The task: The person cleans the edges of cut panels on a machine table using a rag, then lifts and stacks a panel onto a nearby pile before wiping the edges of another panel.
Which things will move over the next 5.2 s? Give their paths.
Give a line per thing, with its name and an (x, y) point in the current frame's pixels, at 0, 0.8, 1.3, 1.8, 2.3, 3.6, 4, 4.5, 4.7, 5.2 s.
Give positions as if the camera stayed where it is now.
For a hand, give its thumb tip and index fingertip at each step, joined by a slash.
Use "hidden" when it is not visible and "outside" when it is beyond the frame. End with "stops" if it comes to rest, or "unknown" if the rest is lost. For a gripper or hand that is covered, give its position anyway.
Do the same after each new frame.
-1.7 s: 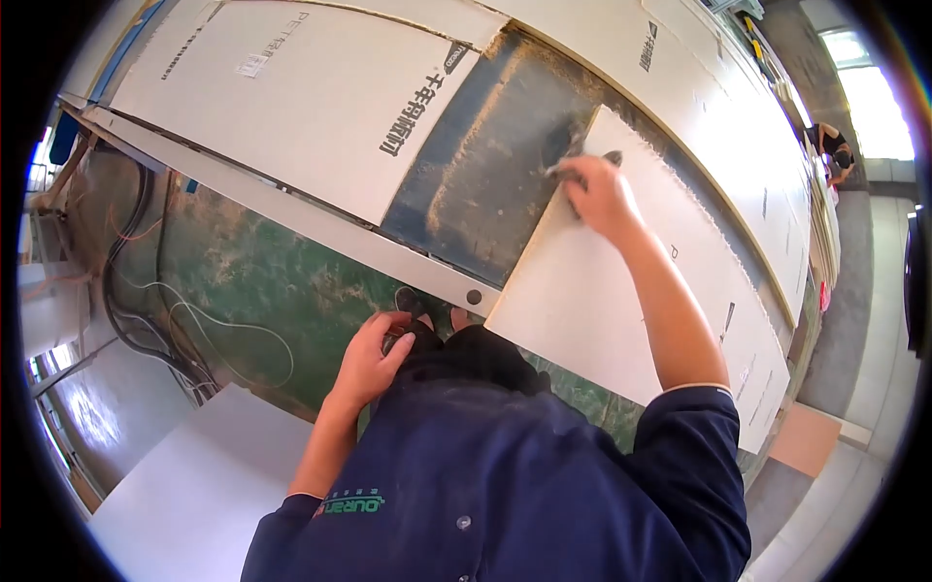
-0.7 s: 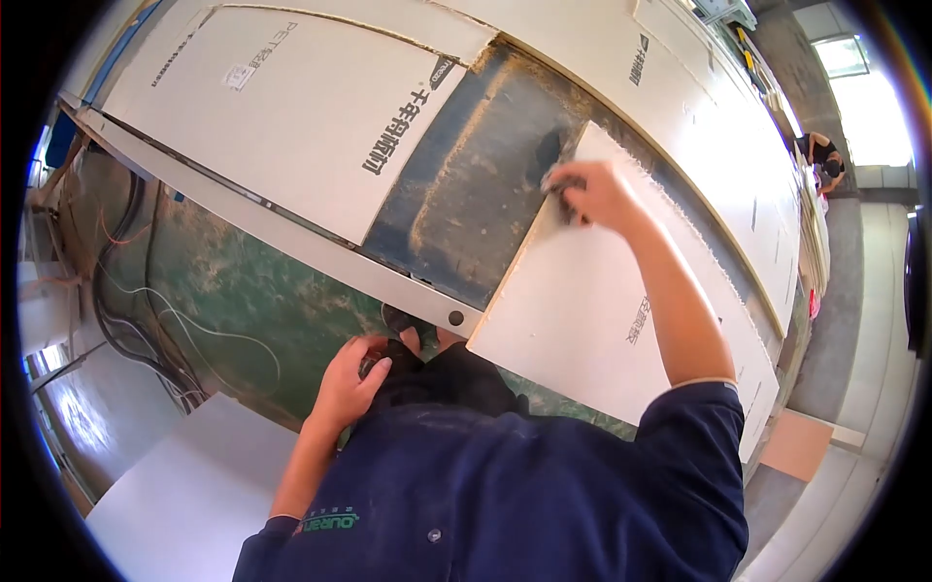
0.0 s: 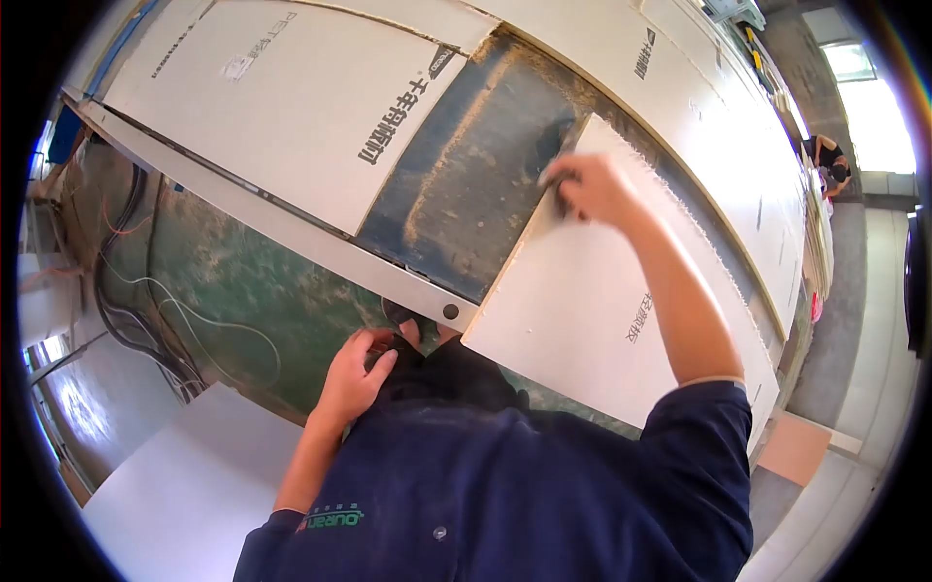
dirty grey rag: (562, 186) (562, 184) (544, 216) (556, 226) (679, 185) (661, 161) (724, 249) (743, 278) (742, 277) (752, 305)
left hand: (392, 356)/(388, 338) (393, 349)/(389, 328) (392, 348)/(389, 328) (391, 342)/(391, 317) (604, 359)/(614, 322) (603, 347)/(616, 301) (601, 346)/(615, 306) (611, 345)/(626, 309) (683, 362)/(693, 332) (690, 386)/(702, 359)
right hand: (567, 195)/(547, 187) (562, 201)/(544, 189) (542, 235)/(531, 221) (566, 255)/(557, 239) (665, 202)/(666, 193) (644, 182)/(645, 175) (713, 268)/(714, 262) (734, 297)/(733, 292) (733, 296)/(732, 289) (745, 321)/(747, 314)

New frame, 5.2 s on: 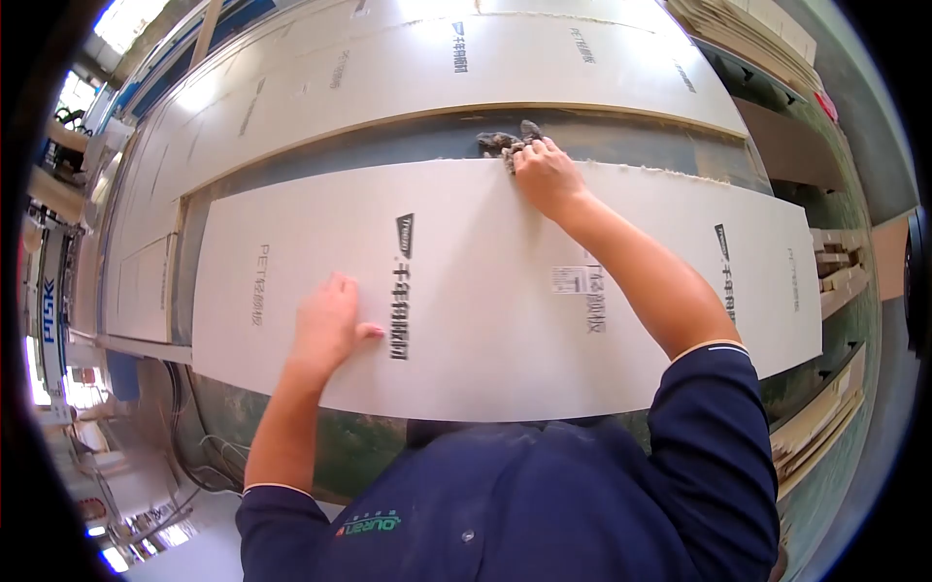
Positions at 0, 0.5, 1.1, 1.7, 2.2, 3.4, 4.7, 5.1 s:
dirty grey rag: (511, 144) (621, 152) (665, 156) (755, 179) (705, 160) (469, 140) (199, 206) (162, 222)
left hand: (374, 332)/(349, 292) (370, 333)/(352, 286) (540, 345)/(520, 282) (546, 349)/(530, 290) (545, 349)/(529, 292) (305, 427)/(284, 412) (199, 385)/(199, 363) (187, 385)/(187, 362)
right hand: (525, 171)/(525, 161) (639, 175)/(637, 170) (683, 179)/(681, 173) (766, 197)/(763, 195) (697, 185)/(694, 186) (457, 163)/(462, 164) (196, 221)/(201, 220) (160, 219)/(161, 213)

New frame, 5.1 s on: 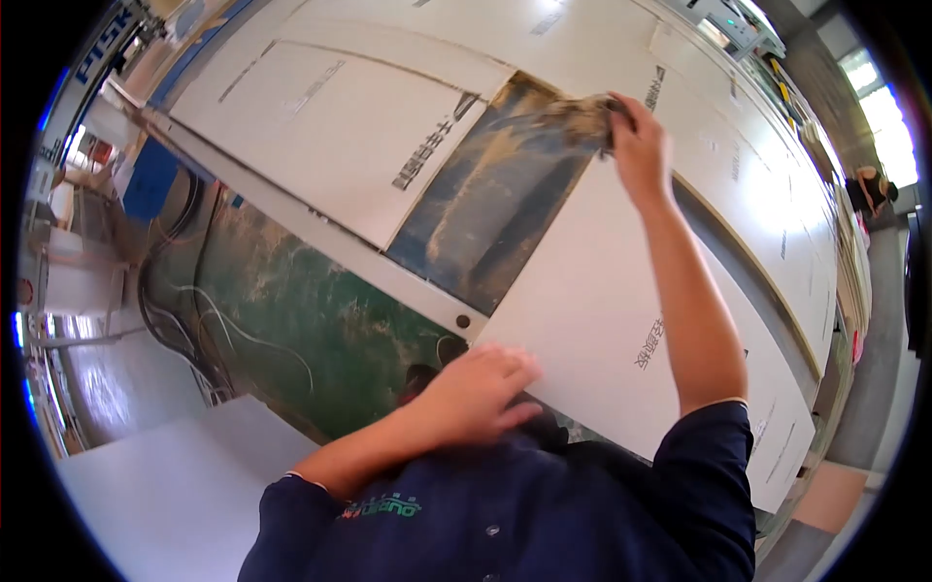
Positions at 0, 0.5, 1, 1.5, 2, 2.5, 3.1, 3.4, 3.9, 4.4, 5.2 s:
dirty grey rag: (591, 121) (444, 377) (673, 414) (710, 507) (728, 500) (572, 380) (703, 359) (756, 393) (785, 389) (788, 386) (798, 384)
long white printed panel: (648, 327) (648, 327) (648, 327) (648, 327) (648, 327) (648, 327) (648, 327) (648, 327) (671, 370) stops
left hand: (531, 409)/(534, 368) (400, 339)/(386, 309) (540, 400)/(528, 364) (655, 460)/(666, 420) (570, 378)/(575, 341) (410, 383)/(382, 354) (487, 385)/(466, 365) (573, 425)/(567, 418) (676, 471)/(674, 466) (696, 461)/(689, 450) (713, 471)/(710, 455)
right hand: (606, 120)/(598, 107) (474, 404)/(452, 393) (663, 447)/(661, 435) (718, 519)/(723, 507) (741, 509)/(745, 498) (552, 430)/(547, 411) (723, 378)/(719, 371) (764, 406)/(762, 403) (793, 401)/(795, 399) (797, 397)/(798, 393) (804, 390)/(800, 388)

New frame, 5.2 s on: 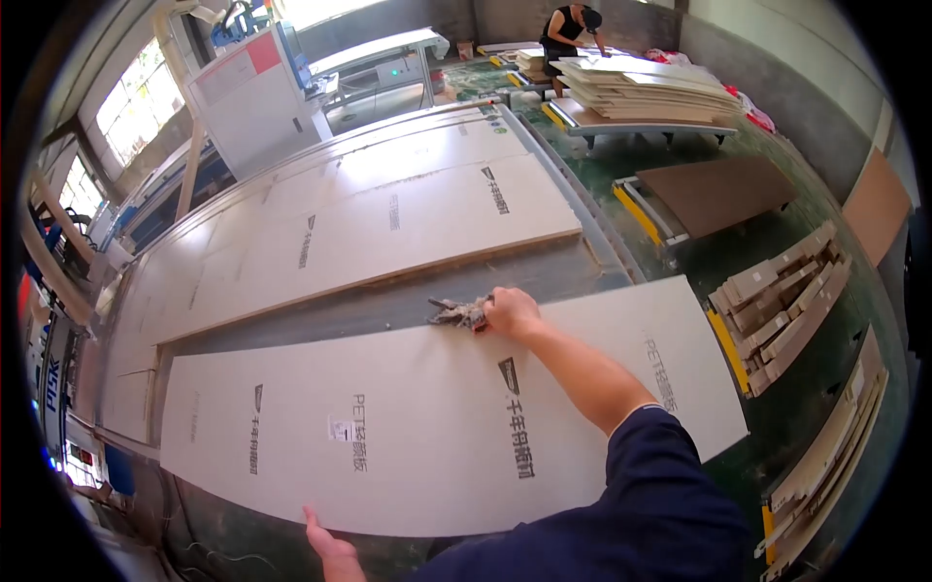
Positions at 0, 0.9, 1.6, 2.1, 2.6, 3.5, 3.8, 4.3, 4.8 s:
dirty grey rag: (462, 313) (524, 370) (786, 424) (867, 472) hidden hidden hidden hidden hidden
long white printed panel: (400, 425) (421, 460) (510, 417) (718, 382) (759, 361) (810, 328) (785, 356) (743, 400) (711, 427)
left hand: (303, 507)/(318, 492) (322, 556)/(332, 534) (401, 569)/(423, 536) (693, 480)/(707, 451) unknown
right hand: (489, 303)/(498, 304) (558, 359)/(565, 369) (811, 433)/(799, 435) unknown

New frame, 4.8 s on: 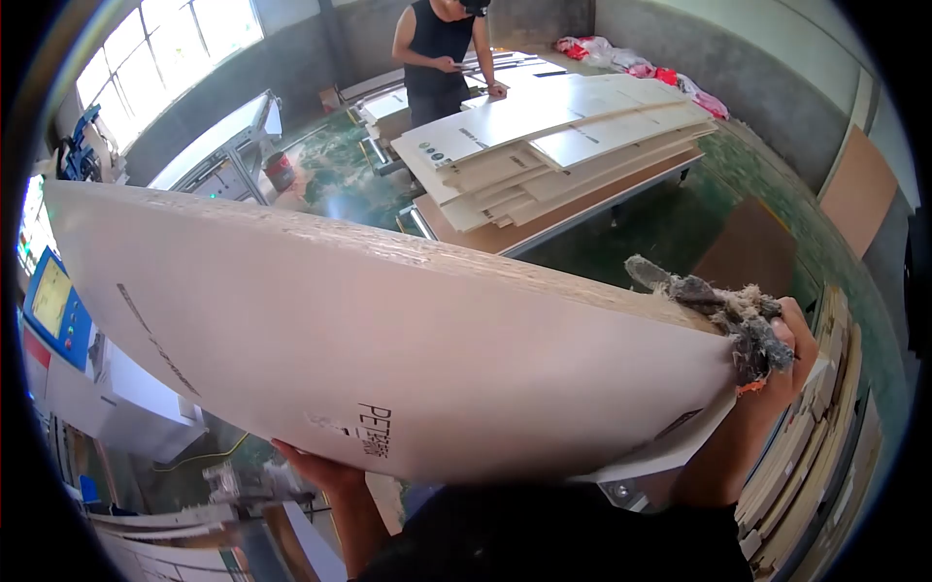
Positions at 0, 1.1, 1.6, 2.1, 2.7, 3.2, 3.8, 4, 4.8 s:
dirty grey rag: (735, 320) (741, 285) (783, 208) (771, 145) (743, 118) (716, 125) (696, 134) (696, 131) (658, 120)
long white printed panel: (371, 371) (428, 358) (502, 330) (600, 275) (661, 221) (669, 202) (661, 206) (659, 203) (631, 193)
left hand: (273, 441)/(288, 400) (343, 416)/(348, 374) (422, 410)/(420, 365) (602, 350)/(577, 316) (695, 282)/(675, 268) (700, 254)/(687, 247) (686, 241)/(677, 248) (685, 243)/(677, 251) (666, 211)/(662, 235)
right hand: (775, 326)/(775, 317) (788, 304)/(785, 281) (814, 208)/(814, 190) (789, 141)/(786, 132) (750, 110)/(754, 119) (720, 117)/(724, 128) (699, 127)/(704, 136) (697, 124)/(703, 133) (659, 113)/(667, 120)

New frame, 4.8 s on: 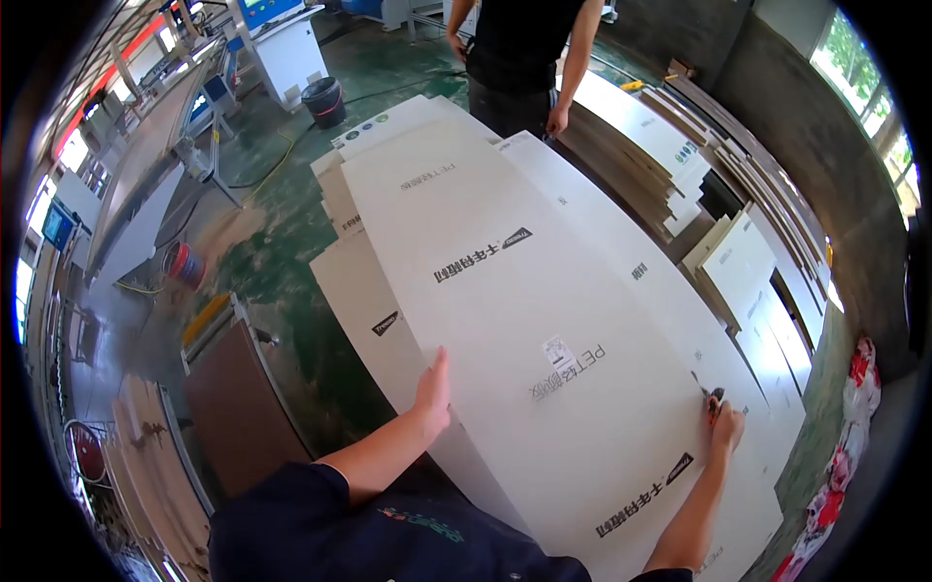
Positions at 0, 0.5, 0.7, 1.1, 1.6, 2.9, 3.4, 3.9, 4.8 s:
dirty grey rag: (714, 402) (722, 384) (677, 421) (632, 530) (640, 521) (700, 545) (743, 495) (739, 458) (432, 441)
long white printed panel: (546, 342) (566, 327) (574, 342) (598, 380) (598, 367) (627, 407) (634, 421) stops
left hand: (442, 349)/(449, 363) (410, 350)/(415, 379) (378, 357)/(386, 382) (474, 342)/(467, 359) (480, 339)/(484, 354) (583, 415)/(609, 381) (568, 423)/(602, 387) (569, 423)/(600, 385) (410, 454)/(420, 424)
right hand: (726, 403)/(718, 423) (745, 371)/(733, 383) (704, 428)/(692, 431) (651, 545)/(641, 539) (654, 543)/(646, 534) (702, 522)/(709, 527) (744, 482)/(754, 478) (735, 472)/(742, 461) (444, 453)/(451, 435)

